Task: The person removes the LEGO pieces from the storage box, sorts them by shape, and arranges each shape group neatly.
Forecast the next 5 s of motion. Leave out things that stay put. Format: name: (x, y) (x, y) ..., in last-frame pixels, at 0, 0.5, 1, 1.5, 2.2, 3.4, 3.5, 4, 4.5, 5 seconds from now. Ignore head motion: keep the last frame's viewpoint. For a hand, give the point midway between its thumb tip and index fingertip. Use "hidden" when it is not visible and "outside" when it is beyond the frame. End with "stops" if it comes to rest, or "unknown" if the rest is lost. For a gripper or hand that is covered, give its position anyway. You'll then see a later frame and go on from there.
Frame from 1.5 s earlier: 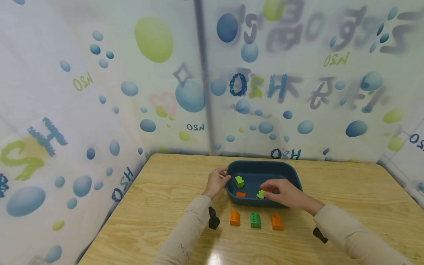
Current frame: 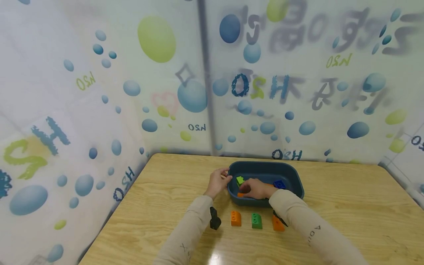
orange curved LEGO brick: (240, 195) (243, 195) (244, 192) (252, 188) (266, 194) (294, 217) (297, 219) (303, 224) (303, 223) (301, 220)
right hand: (237, 194) (237, 195) (239, 190) (247, 184) (260, 188) (288, 212) (290, 214) (294, 219) (294, 218) (290, 219)

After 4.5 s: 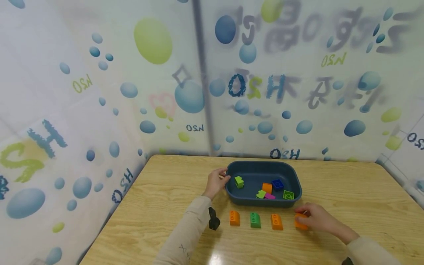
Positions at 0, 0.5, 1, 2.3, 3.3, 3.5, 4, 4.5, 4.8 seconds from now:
right hand: (292, 217) (288, 218) (286, 220) (292, 224) (294, 219) (294, 211) (276, 190) (262, 187) (260, 187)

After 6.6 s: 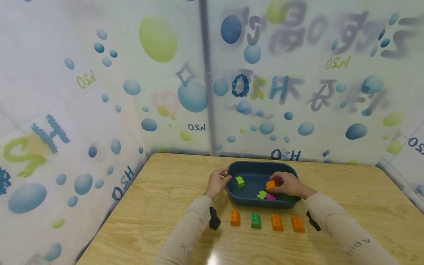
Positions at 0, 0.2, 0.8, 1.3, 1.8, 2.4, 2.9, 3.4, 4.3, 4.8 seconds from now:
orange curved LEGO brick: (271, 185) (273, 185) (281, 188) (301, 201) (315, 215) (319, 219) (321, 221) (321, 223) stops
right hand: (266, 186) (269, 185) (278, 188) (295, 198) (308, 214) (314, 220) (316, 223) stops

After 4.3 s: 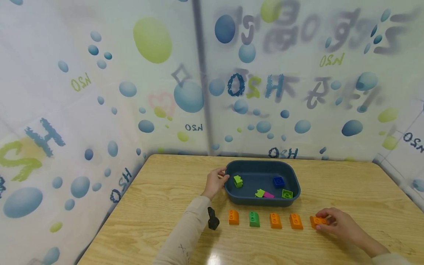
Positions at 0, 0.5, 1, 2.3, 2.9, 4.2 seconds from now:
right hand: (313, 223) (312, 223) (311, 220) (313, 223) (313, 224) (281, 181)

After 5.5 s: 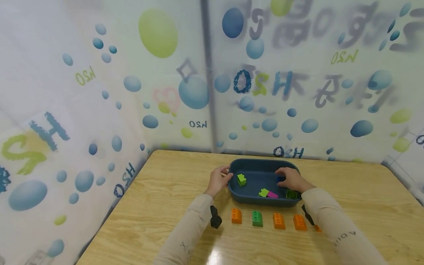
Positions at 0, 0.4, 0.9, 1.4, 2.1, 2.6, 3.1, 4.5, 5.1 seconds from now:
blue LEGO brick: hidden (279, 181) (277, 181) (275, 182) (275, 179) (266, 191) (254, 215) (242, 242) (243, 241)
right hand: (273, 179) (272, 182) (272, 181) (269, 182) (269, 179) (259, 191) (248, 214) (237, 243) (238, 243)

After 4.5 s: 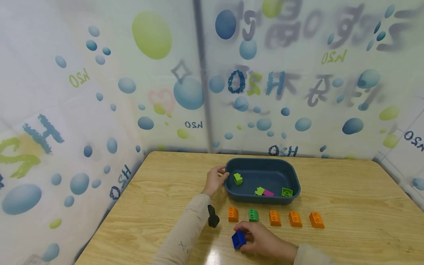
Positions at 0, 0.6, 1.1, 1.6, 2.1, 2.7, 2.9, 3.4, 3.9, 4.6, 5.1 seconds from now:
right hand: (233, 241) (235, 240) (234, 236) (229, 242) (227, 243) (232, 242) (230, 241) (230, 241) (233, 239) (264, 191) (271, 184)

